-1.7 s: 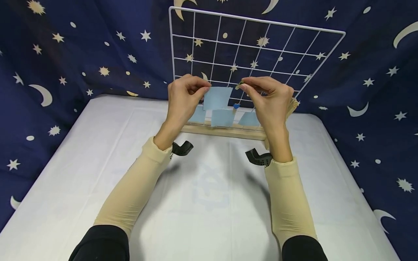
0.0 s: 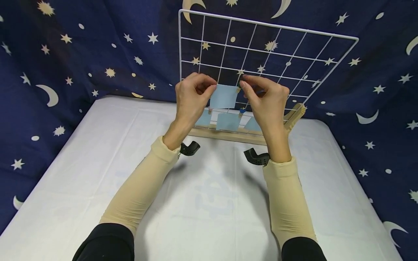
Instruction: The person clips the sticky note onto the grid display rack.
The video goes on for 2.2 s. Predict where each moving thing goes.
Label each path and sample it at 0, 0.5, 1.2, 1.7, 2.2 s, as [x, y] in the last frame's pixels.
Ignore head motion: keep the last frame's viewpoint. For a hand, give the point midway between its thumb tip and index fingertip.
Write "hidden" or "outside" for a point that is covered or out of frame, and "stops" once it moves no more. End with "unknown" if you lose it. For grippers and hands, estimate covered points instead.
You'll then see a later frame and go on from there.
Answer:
left hand: [222, 83] [219, 81] [231, 106] [235, 134] [226, 138]
right hand: [250, 77] [256, 80] [251, 97] [245, 125] [262, 138]

